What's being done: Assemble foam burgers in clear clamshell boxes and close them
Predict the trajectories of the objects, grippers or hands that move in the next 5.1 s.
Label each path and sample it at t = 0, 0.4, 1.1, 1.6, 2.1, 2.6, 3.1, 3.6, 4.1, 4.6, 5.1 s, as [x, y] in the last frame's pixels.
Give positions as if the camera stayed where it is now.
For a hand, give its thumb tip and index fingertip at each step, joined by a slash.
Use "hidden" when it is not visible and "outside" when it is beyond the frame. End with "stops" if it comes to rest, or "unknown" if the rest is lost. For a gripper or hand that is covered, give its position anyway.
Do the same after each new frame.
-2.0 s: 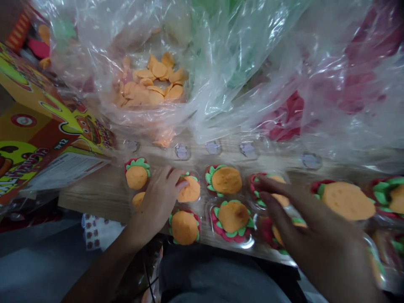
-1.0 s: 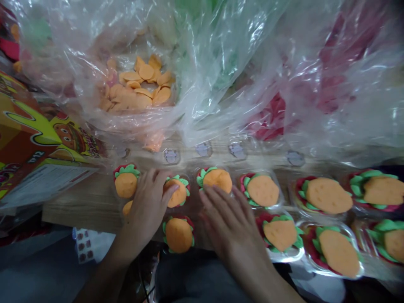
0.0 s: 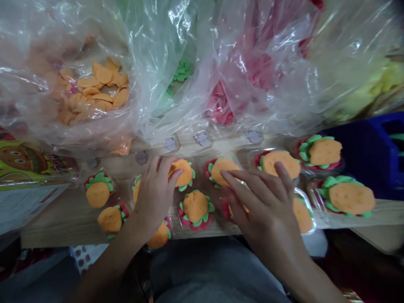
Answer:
orange foam bun slice: [243, 207] [243, 207] [243, 207] [243, 207] [243, 207] [243, 207] [251, 221] [256, 243] [252, 263] [329, 281] [386, 286]
green foam lettuce with red slice: [250, 208] [250, 208] [250, 208] [250, 208] [250, 208] [250, 208] [250, 208] [250, 208] [271, 246] [335, 251] [386, 255]
orange foam bun slice: [196, 206] [198, 216] [206, 215] [204, 216] [207, 223] [205, 221] [210, 214] stops
left hand: [180, 172]/[181, 165] [192, 215]/[193, 215] [201, 214]/[201, 208] [196, 210]/[204, 204] [199, 215]/[202, 214] [201, 211]/[203, 202] [262, 230]/[264, 230] [247, 215]/[252, 211] [254, 235]/[269, 241] [245, 222]/[252, 214] [249, 224]/[248, 221]
right hand: [225, 187]/[215, 175] [237, 226]/[229, 210] [216, 250]/[202, 237] [220, 251]/[204, 241] [220, 250]/[206, 231] [222, 253]/[206, 231] [277, 252]/[287, 226] [277, 253]/[271, 243] [285, 273]/[275, 262] [347, 286]/[344, 273] [403, 294]/[401, 283]

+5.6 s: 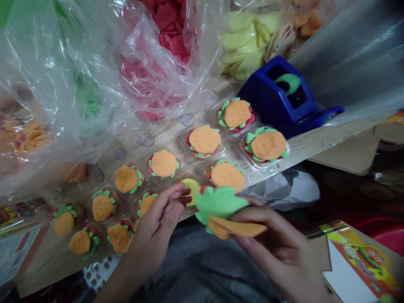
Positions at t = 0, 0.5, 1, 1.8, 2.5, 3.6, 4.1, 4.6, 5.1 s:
orange foam bun slice: [236, 228] [201, 221] [203, 225] [200, 234] [202, 237] [208, 230] [188, 193] [192, 195] [187, 194]
green foam lettuce with red slice: [218, 205] [196, 196] [195, 196] [190, 192] [193, 196] [191, 192] [192, 181] stops
left hand: [180, 204]/[188, 189] [183, 192]/[187, 181] [185, 197]/[185, 184] [178, 199]/[183, 190] [180, 191]/[186, 183] [183, 186]/[191, 177] [172, 191]/[178, 181] [179, 201]/[186, 182] [192, 197]/[193, 179]
right hand: [231, 223]/[231, 218] [207, 223]/[199, 219] [213, 227]/[204, 224] [212, 238]/[201, 234] [216, 241]/[202, 238] [220, 234]/[209, 230] [193, 195]/[190, 185] [197, 211]/[204, 183] [202, 207]/[198, 190]

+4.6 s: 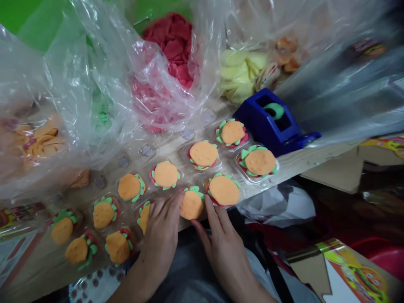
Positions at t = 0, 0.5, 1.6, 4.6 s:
left hand: [179, 210]/[186, 192] [191, 207]/[193, 189] [172, 213]/[177, 196] [202, 108]/[202, 92]
right hand: [196, 220]/[203, 194] [200, 216]/[197, 200] [186, 210]/[187, 196] [299, 197]/[291, 181]

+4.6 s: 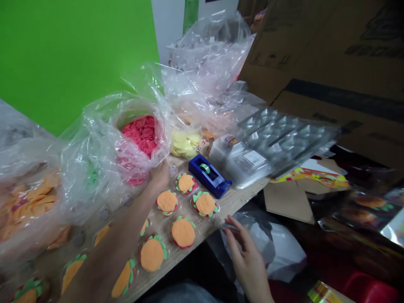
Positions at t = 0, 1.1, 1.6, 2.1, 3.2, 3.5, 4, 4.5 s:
clear clamshell box with foam burger: [186, 183] [186, 183] [186, 183] [186, 183] [187, 232] [174, 231] [166, 247] [160, 269]
left hand: [168, 167]/[168, 157] [188, 167]/[205, 158] [133, 115]/[169, 109] [178, 157]/[178, 158] [161, 176]/[159, 168] [141, 245]/[149, 219] [126, 258]/[128, 229] [144, 272]/[153, 248]
right hand: [226, 231]/[226, 219] [188, 158]/[182, 143] [212, 149]/[219, 129] [223, 206]/[218, 209] [202, 202]/[173, 202] [188, 205]/[168, 204] [173, 227]/[162, 220] [167, 241]/[149, 235]

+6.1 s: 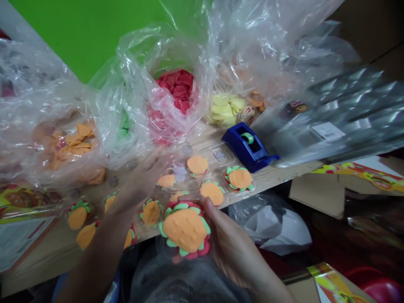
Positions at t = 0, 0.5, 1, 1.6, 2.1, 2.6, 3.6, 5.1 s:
clear clamshell box with foam burger: [186, 229] [187, 218] [182, 220] [183, 209] [185, 216] [182, 226] [191, 278] [206, 283]
left hand: [168, 156]/[174, 143] [160, 213]/[166, 162] [158, 218]/[170, 181] [167, 235]/[176, 240] [149, 211]/[145, 184] [153, 214]/[163, 206] [176, 260]/[180, 260] [193, 263]/[202, 267]
right hand: [203, 196]/[180, 196] [196, 191]/[179, 190] [189, 189]/[167, 193] [201, 169]/[164, 182] [204, 187]/[183, 179] [202, 208]/[182, 204] [204, 275]/[206, 277] [216, 266]/[213, 270]

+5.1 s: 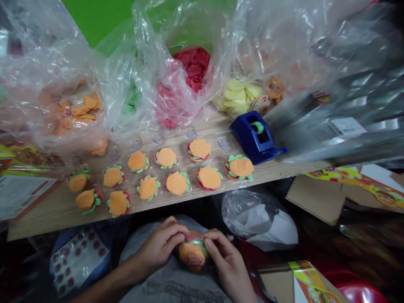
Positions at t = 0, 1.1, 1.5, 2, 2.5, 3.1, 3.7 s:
clear clamshell box with foam burger: [193, 251] [197, 238] [201, 249] [205, 245] [212, 168] [215, 128] [206, 129]
left hand: [183, 234]/[190, 239] [194, 221]/[197, 225] [188, 236]/[189, 237] [204, 219]/[210, 226] [198, 150]/[199, 149] [214, 115]/[203, 112] [203, 115]/[203, 118]
right hand: [204, 238]/[200, 242] [216, 227]/[210, 230] [213, 236]/[206, 239] [216, 233]/[210, 238] [258, 164]/[236, 161] [273, 140]/[268, 146] [309, 138]/[287, 150]

